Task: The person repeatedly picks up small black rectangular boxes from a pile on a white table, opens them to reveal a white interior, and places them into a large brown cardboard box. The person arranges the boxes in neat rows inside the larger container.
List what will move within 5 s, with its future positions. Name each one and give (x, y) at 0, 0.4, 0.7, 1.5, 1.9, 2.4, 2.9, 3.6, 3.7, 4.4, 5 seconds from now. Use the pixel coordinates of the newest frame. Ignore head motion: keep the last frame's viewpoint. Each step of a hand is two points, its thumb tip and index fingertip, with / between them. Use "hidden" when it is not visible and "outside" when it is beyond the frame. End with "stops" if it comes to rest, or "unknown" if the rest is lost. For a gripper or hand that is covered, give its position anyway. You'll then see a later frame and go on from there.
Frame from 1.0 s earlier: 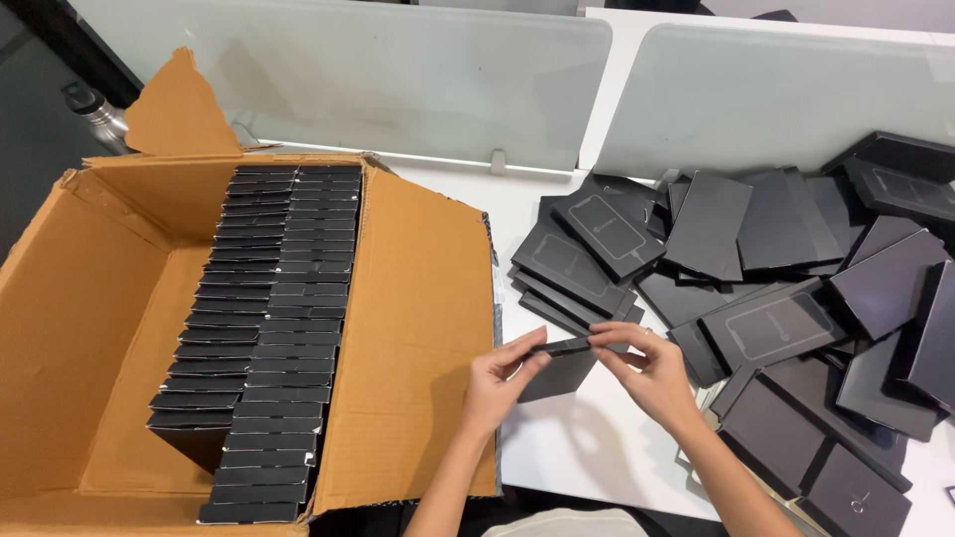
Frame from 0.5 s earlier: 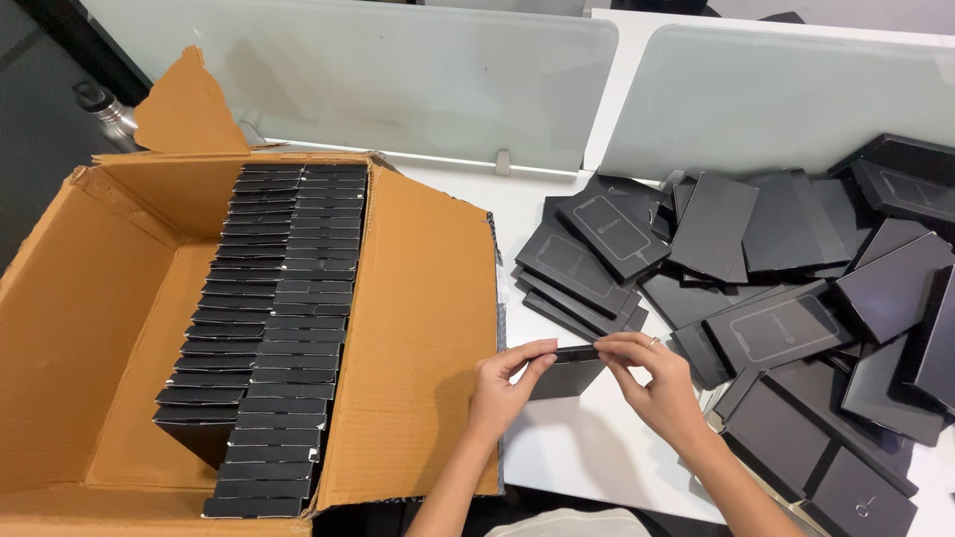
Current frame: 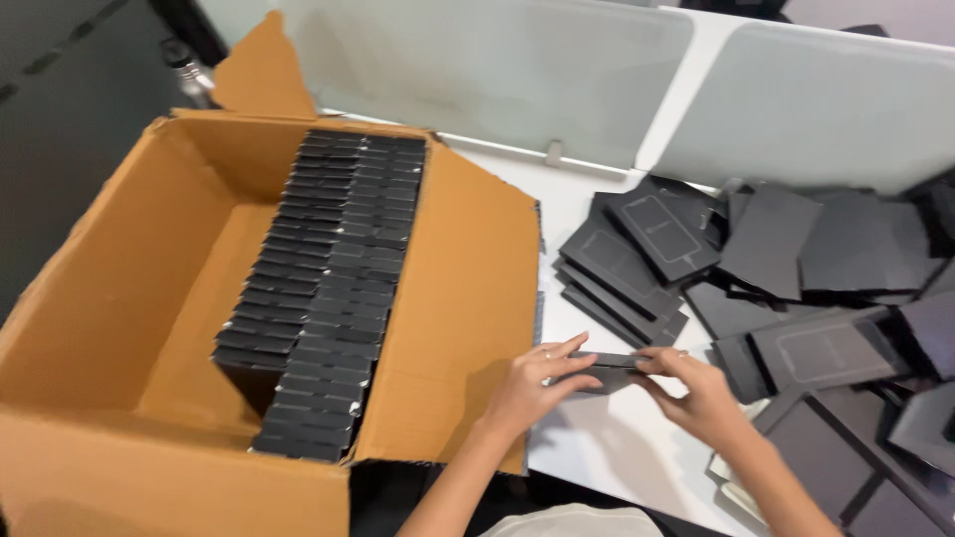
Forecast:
small black rectangular box: (603, 371) (557, 233) (360, 224) (250, 323) hidden hidden hidden hidden hidden hidden hidden
small black rectangular box: (662, 233) (662, 233) (662, 233) (662, 233) (662, 233) (662, 233) (662, 245) (627, 341) (621, 368) (633, 320) (626, 365)
left hand: (594, 385)/(594, 358) (276, 350)/(269, 321) (242, 348)/(245, 326) (209, 361)/(226, 370) (209, 359)/(199, 340) (548, 266)/(511, 232) (589, 307)/(566, 286) (610, 356)/(612, 331) (611, 376)/(608, 345) (551, 345)/(544, 335) (603, 365)/(621, 346)
right hand: (641, 385)/(642, 357) (649, 250)/(672, 245) (451, 217)/(472, 202) (286, 329)/(261, 315) (300, 361)/(288, 326) (627, 303)/(655, 257) (659, 297)/(711, 253) (652, 354)/(656, 326) (649, 364)/(647, 342) (691, 361)/(687, 348) (642, 370)/(640, 347)

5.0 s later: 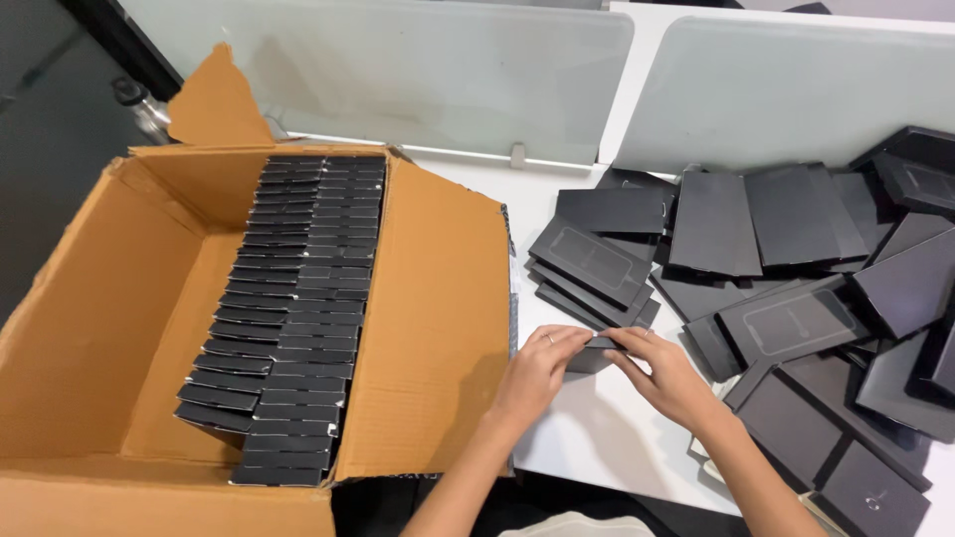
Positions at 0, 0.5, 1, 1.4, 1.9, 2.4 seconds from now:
left hand: (571, 355)/(586, 335) (581, 359)/(586, 333) (574, 322)/(581, 323) (576, 346)/(581, 336) (549, 352)/(580, 342) (546, 346)/(576, 340)
right hand: (609, 355)/(606, 334) (612, 346)/(609, 342) (616, 349)/(618, 327) (620, 345)/(608, 327) (638, 363)/(613, 357) (629, 380)/(611, 392)

